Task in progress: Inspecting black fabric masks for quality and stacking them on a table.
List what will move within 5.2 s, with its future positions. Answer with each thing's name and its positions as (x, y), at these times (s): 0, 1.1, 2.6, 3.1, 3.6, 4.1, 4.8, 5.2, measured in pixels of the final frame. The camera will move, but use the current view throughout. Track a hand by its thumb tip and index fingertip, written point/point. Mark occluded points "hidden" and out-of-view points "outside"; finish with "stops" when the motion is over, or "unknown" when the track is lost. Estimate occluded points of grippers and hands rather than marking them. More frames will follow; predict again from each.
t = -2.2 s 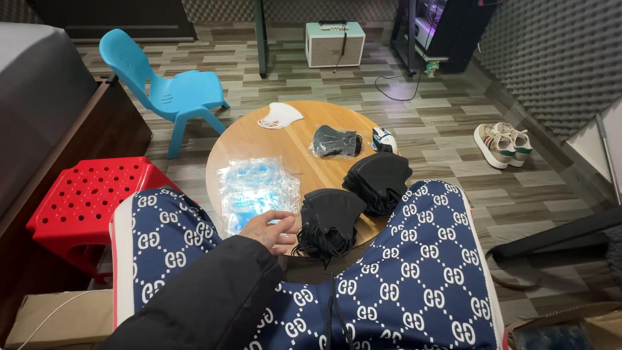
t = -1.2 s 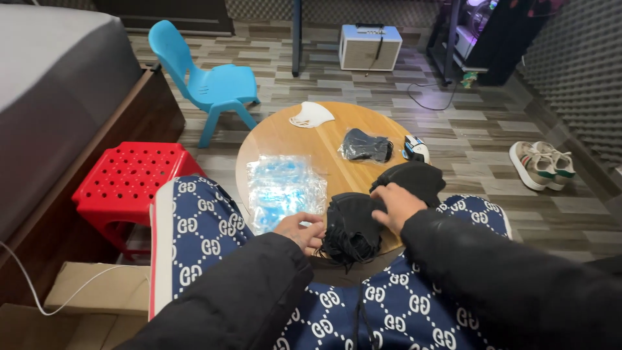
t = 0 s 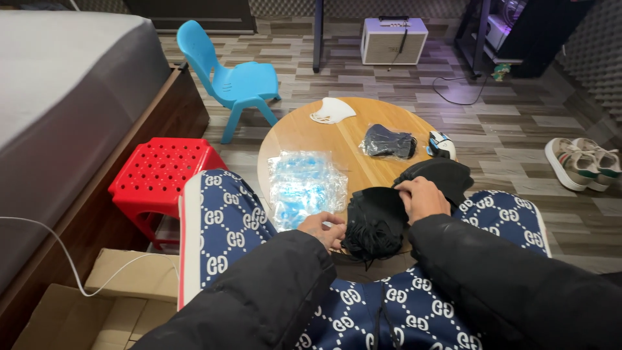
black fabric mask bundle: (379, 209) (339, 216) (328, 208) (335, 210) (355, 223) (366, 226) (348, 223) (337, 218)
black fabric mask: hidden (387, 209) (383, 204) (358, 224) hidden hidden hidden hidden
left hand: (342, 228)/(340, 224) (339, 209)/(325, 217) (327, 199)/(313, 210) (349, 203)/(340, 214) (364, 200)/(351, 214) (343, 190)/(347, 188) (340, 208)/(327, 216) (331, 205)/(318, 213)
right hand: (401, 195)/(400, 193) (385, 237)/(387, 215) (404, 206)/(402, 199) (379, 219)/(378, 216) (379, 215)/(377, 226) (385, 211)/(380, 220) (379, 216)/(376, 220) (382, 238)/(383, 217)

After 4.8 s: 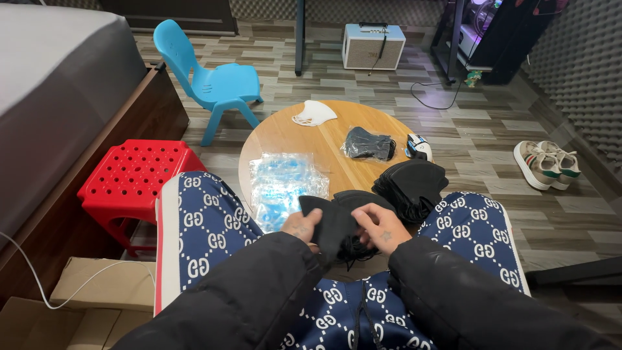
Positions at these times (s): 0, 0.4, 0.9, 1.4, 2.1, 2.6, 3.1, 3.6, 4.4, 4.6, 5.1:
black fabric mask bundle: (328, 222) (318, 217) (319, 216) (315, 216) (319, 211) (336, 227) (343, 230) (347, 226) (317, 216) stops
black fabric mask: hidden (363, 209) (363, 209) (356, 220) (337, 221) hidden hidden hidden hidden hidden hidden
left hand: (320, 207)/(308, 215) (311, 204)/(299, 213) (313, 205)/(299, 213) (315, 203)/(301, 212) (319, 205)/(310, 214) (323, 183)/(319, 204) (349, 194)/(336, 209) (325, 190)/(332, 189) (313, 204)/(302, 212) stops
right hand: (358, 214)/(355, 219) (361, 236)/(362, 216) (369, 234)/(369, 227) (379, 221)/(379, 213) (360, 217)/(358, 210) (359, 218)/(357, 221) (359, 212)/(355, 217) (362, 208)/(359, 215) (364, 228)/(367, 213) (362, 235)/(368, 216) (367, 235)/(371, 222)

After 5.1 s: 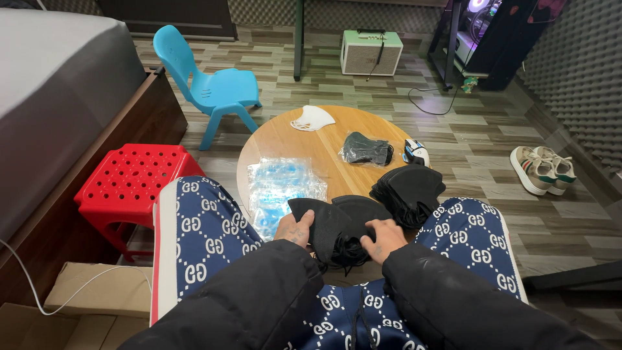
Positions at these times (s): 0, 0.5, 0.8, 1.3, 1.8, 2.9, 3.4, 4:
black fabric mask bundle: (318, 221) (319, 221) (318, 220) (310, 214) (316, 215) (345, 233) (342, 239) (325, 227)
black fabric mask: (359, 213) (359, 213) (357, 222) (352, 214) (337, 225) hidden hidden hidden
left hand: (316, 208)/(303, 216) (317, 210)/(302, 217) (314, 208)/(299, 217) (312, 201)/(298, 211) (323, 213)/(312, 211) (322, 198)/(330, 197) (349, 213)/(335, 225) (313, 211)/(304, 220)
right hand: (365, 239)/(369, 226) (373, 235)/(376, 229) (381, 226)/(384, 220) (376, 211)/(374, 204) (359, 218)/(360, 216) (361, 215)/(354, 222) (357, 214)/(352, 224) (358, 243)/(361, 224)

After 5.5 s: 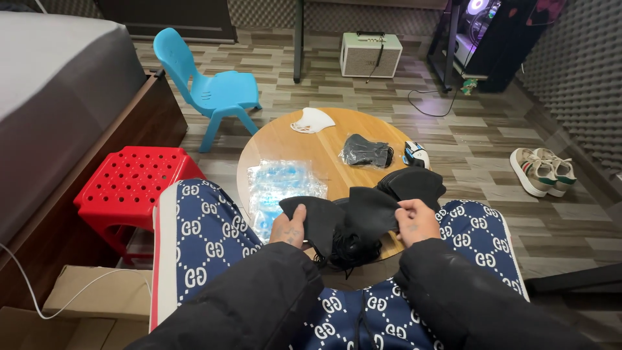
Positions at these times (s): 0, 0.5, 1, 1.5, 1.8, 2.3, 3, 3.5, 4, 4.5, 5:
black fabric mask bundle: (311, 219) (320, 218) (338, 234) (347, 236) (345, 235) (327, 228) (329, 229) (327, 229) (307, 216) (314, 211) (336, 230)
black fabric mask: (370, 211) (340, 228) hidden hidden hidden hidden hidden hidden hidden hidden hidden
black fabric mask: hidden hidden hidden hidden hidden (362, 213) (362, 213) (362, 224) (371, 211) (337, 228) hidden
left hand: (307, 201)/(295, 212) (328, 211)/(317, 218) (336, 200)/(326, 217) (320, 198)/(329, 197) (343, 191)/(343, 203) (320, 214)/(308, 220) (322, 215)/(309, 220) (324, 215)/(310, 220) (305, 204)/(294, 212) (320, 208)/(315, 213) (334, 196)/(325, 210)
right hand: (400, 214)/(398, 210) (360, 221)/(363, 221) (358, 219)/(362, 215) (362, 215)/(355, 223) (362, 214)/(356, 220) (365, 234)/(367, 223) (367, 243)/(368, 237) (378, 233)/(385, 229) (397, 211)/(396, 208) (358, 223)/(363, 224) (358, 220)/(364, 217)

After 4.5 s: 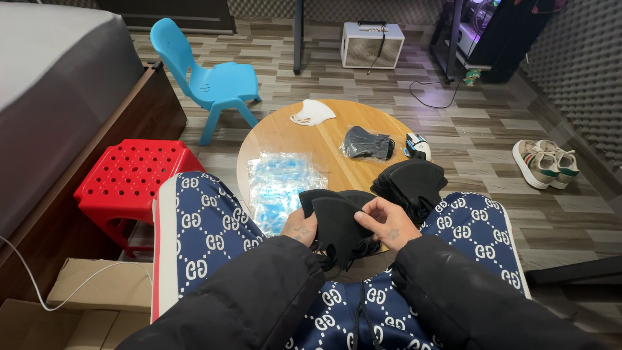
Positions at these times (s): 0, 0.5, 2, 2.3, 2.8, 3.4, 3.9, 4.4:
black fabric mask bundle: (314, 204) (336, 223) (340, 233) (324, 219) (327, 221) (325, 220) (306, 208) (317, 211)
black fabric mask: hidden hidden hidden (362, 206) (362, 206) (363, 219) (373, 205) (337, 222)
left hand: (321, 202)/(315, 206) (334, 189)/(325, 203) (342, 217)/(330, 224) (318, 206)/(306, 213) (318, 207)/(306, 214) (321, 206)/(309, 213) (304, 198)/(291, 206) (324, 200)/(313, 212)
right hand: (359, 217)/(364, 217) (359, 214)/(365, 211) (354, 208)/(349, 217) (364, 224)/(368, 213) (364, 239)/(367, 225) (377, 231)/(382, 228) (396, 205)/(395, 200) (361, 220)/(363, 214)

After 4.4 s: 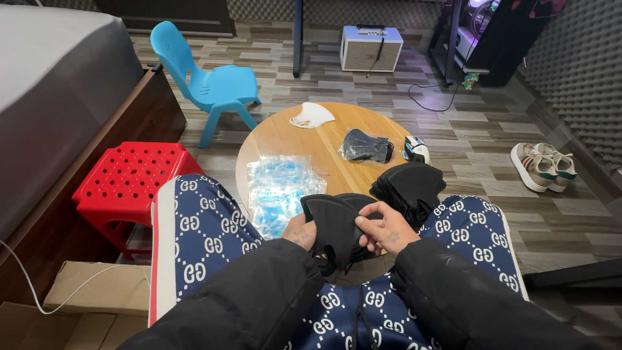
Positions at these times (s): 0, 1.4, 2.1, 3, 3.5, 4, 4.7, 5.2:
black fabric mask bundle: (317, 212) (344, 229) (324, 222) (326, 225) (313, 216) (316, 210) (339, 227) (348, 228)
black fabric mask: hidden hidden (361, 210) (361, 210) (360, 216) (338, 224) hidden hidden
left hand: (324, 201)/(313, 214) (320, 191)/(330, 192) (317, 206)/(305, 215) (321, 210)/(307, 217) (312, 203)/(300, 212) (322, 208)/(311, 210) (340, 196)/(329, 210) (319, 192)/(326, 190)
right hand: (360, 221)/(362, 215) (362, 208)/(355, 217) (365, 221)/(368, 215) (368, 236)/(371, 233) (387, 216)/(387, 207) (363, 217)/(362, 213) (361, 213)/(365, 211) (365, 209)/(358, 213)

